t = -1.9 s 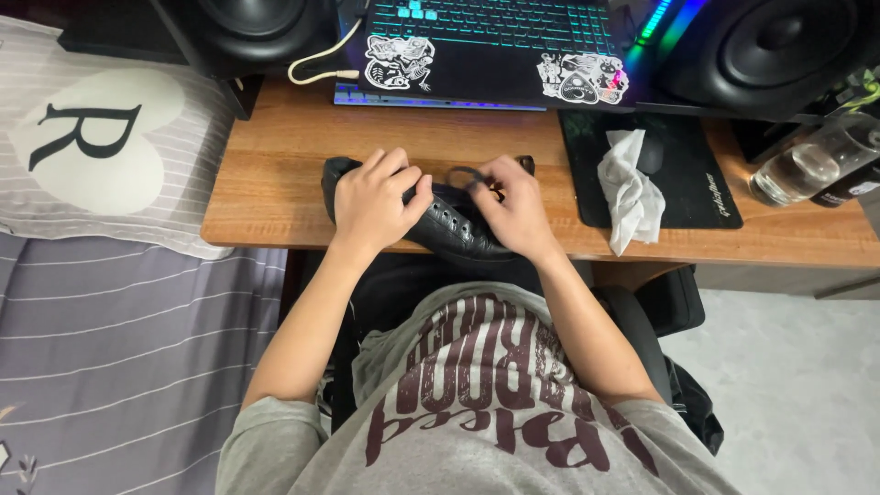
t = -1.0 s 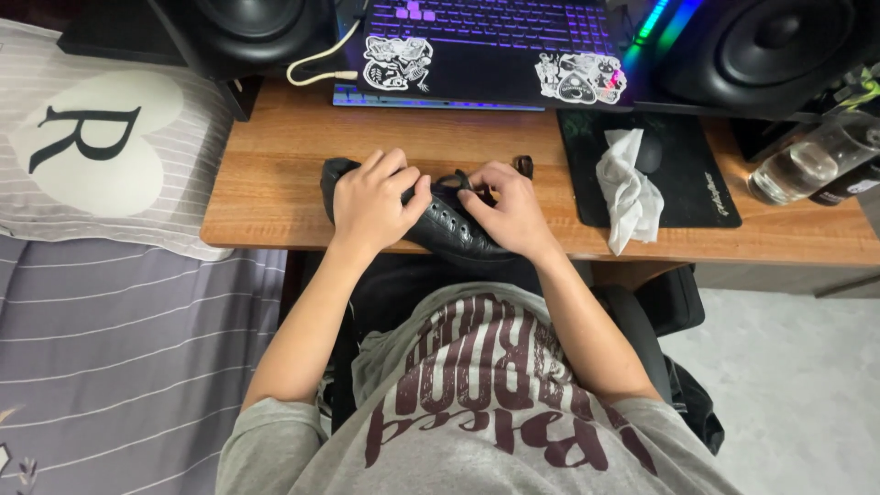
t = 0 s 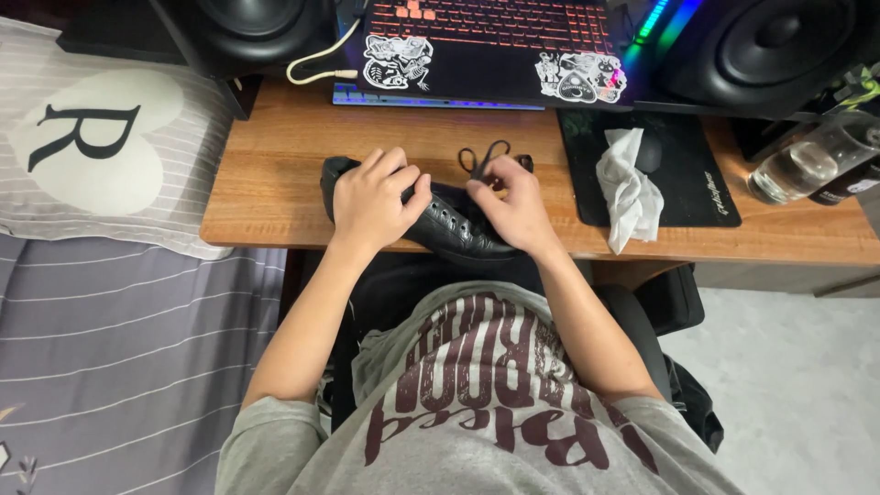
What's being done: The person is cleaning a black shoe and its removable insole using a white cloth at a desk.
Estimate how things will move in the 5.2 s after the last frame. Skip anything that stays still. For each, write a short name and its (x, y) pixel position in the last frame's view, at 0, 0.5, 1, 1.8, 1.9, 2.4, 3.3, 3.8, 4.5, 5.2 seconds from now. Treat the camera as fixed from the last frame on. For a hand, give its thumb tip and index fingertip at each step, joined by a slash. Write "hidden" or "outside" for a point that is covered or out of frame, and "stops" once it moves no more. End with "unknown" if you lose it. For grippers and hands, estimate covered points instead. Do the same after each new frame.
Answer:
black shoelace: (483, 166) (487, 168) (493, 167) (488, 169) (481, 177) (493, 165) (499, 164) stops
left hand: (427, 179)/(410, 189) (427, 179)/(410, 189) (427, 179)/(410, 190) (427, 180)/(410, 190) (428, 181)/(410, 189) (427, 180)/(409, 188) (426, 180)/(410, 187) (426, 180)/(410, 187) (426, 188)/(421, 189) (442, 231)/(434, 222)
right hand: (471, 184)/(480, 187) (476, 178)/(483, 178) (494, 170)/(494, 178) (472, 185)/(480, 188) (462, 195)/(474, 197) (491, 166)/(491, 173) (464, 234)/(462, 214) (471, 235)/(474, 229) (456, 229)/(456, 226) (453, 235)/(460, 235)

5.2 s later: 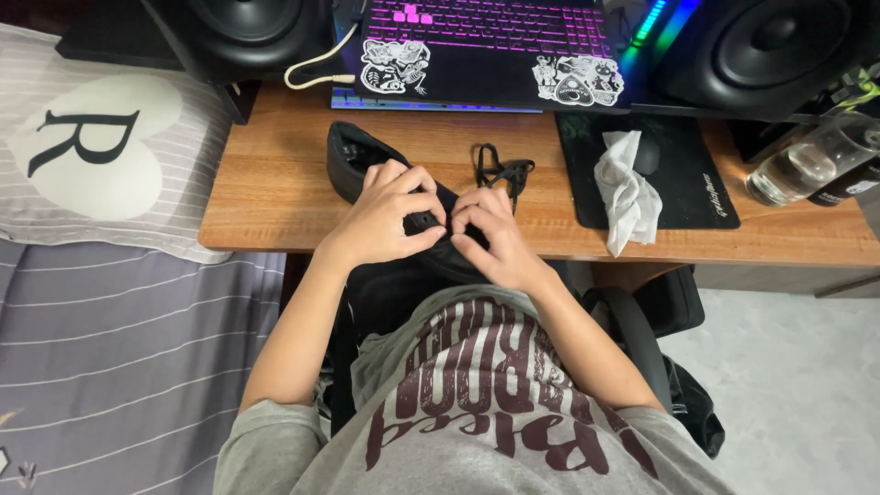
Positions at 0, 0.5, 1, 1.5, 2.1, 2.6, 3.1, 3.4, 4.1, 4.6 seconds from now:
black shoelace: (498, 172) (495, 174) (491, 175) (483, 178) (483, 181) (483, 185) (483, 187) (485, 189) (485, 193) (482, 211)
right hand: (450, 237)/(457, 237) (444, 240)/(457, 245) (440, 240)/(458, 243) (446, 239)/(463, 245) (443, 239)/(462, 248) (459, 238)/(475, 254) (470, 233)/(484, 249) (444, 239)/(460, 247) stops

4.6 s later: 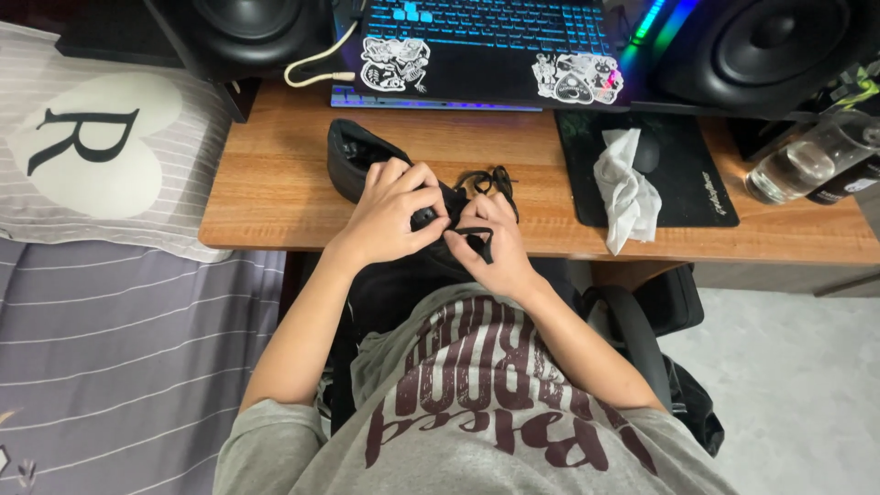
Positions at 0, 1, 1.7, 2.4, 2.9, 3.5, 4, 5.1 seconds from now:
black shoelace: (483, 209) (491, 228) (487, 234) (485, 249) (489, 247) (488, 256) (489, 246) (483, 233)
left hand: (444, 223)/(429, 220) (446, 225)/(434, 219) (445, 224)/(432, 219) (432, 239)/(432, 221) stops
right hand: (449, 232)/(465, 248) (466, 228)/(482, 247) (445, 234)/(460, 247) (444, 240)/(458, 252) (449, 236)/(465, 250) (453, 238)/(467, 254) (449, 233)/(462, 248) (445, 235)/(465, 247)

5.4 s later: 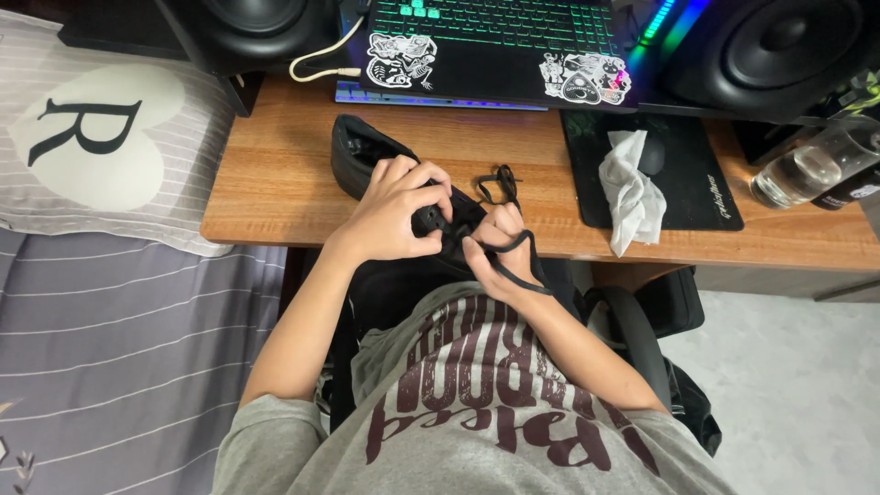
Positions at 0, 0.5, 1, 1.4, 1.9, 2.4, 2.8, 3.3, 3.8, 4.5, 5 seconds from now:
black shoelace: (499, 247) (492, 238) (491, 240) (490, 246) (493, 253) (500, 255) (491, 257) (489, 262) (506, 242) (521, 218) (509, 202)
left hand: (437, 239)/(437, 220) (437, 240)/(437, 221) (437, 238)/(436, 219) (439, 237)/(439, 221) (438, 235)/(439, 223) (439, 235)/(441, 222) (438, 235)/(439, 221) (438, 243)/(441, 226) (448, 240)/(440, 225) (461, 218)/(460, 196) (461, 211)/(454, 205)
right hand: (465, 236)/(476, 252) (455, 233)/(467, 250) (451, 235)/(464, 247) (455, 243)/(467, 253) (456, 237)/(472, 255) (466, 229)/(476, 254) (444, 239)/(454, 246) (442, 247)/(449, 249) (480, 226)/(476, 244) (551, 179)/(552, 203) (555, 162)/(539, 178)

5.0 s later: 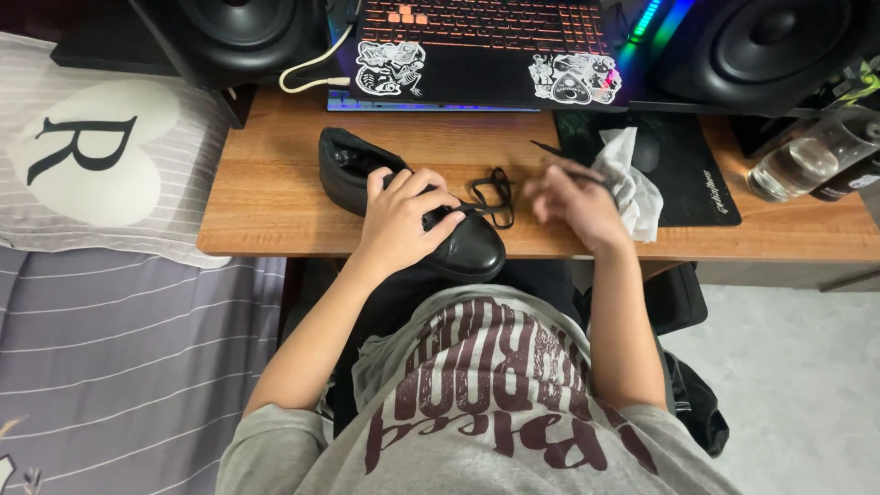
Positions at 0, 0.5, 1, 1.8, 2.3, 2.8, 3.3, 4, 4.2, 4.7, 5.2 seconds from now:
black shoelace: (506, 205) (513, 217) (498, 205) (490, 203) stops
left hand: (457, 216)/(451, 210) (433, 190)/(424, 190) (427, 179)/(418, 181) (406, 172)/(418, 170) (405, 182)/(421, 177) (408, 182)/(418, 185) (408, 184)/(418, 184) (407, 184)/(417, 187) stops
right hand: (550, 164)/(535, 180) (550, 185)/(551, 222) (468, 218)/(465, 196) (480, 206)/(473, 202) (468, 203)/(465, 205) (473, 202)/(469, 202) (472, 205)/(471, 202) (482, 200)/(478, 198) (487, 195)/(483, 195) (467, 207)/(467, 193) (468, 207)/(470, 190)

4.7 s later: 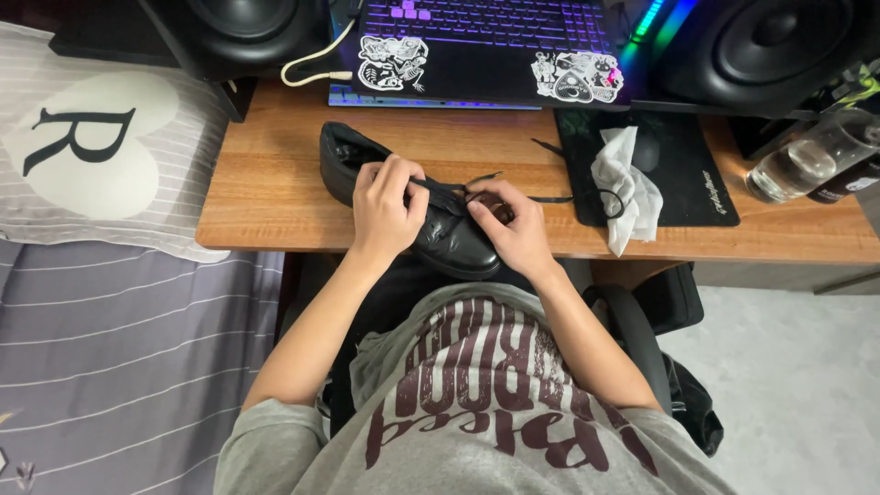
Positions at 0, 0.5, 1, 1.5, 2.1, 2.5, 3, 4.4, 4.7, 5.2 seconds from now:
right hand: (469, 204)/(469, 190) (470, 204)/(472, 187) (478, 200)/(478, 201) (472, 198)/(472, 200) (467, 202)/(470, 196) (492, 190)/(485, 191) (484, 196)/(479, 193) (484, 191)/(476, 188) (466, 203)/(468, 190) (485, 197)/(485, 189)

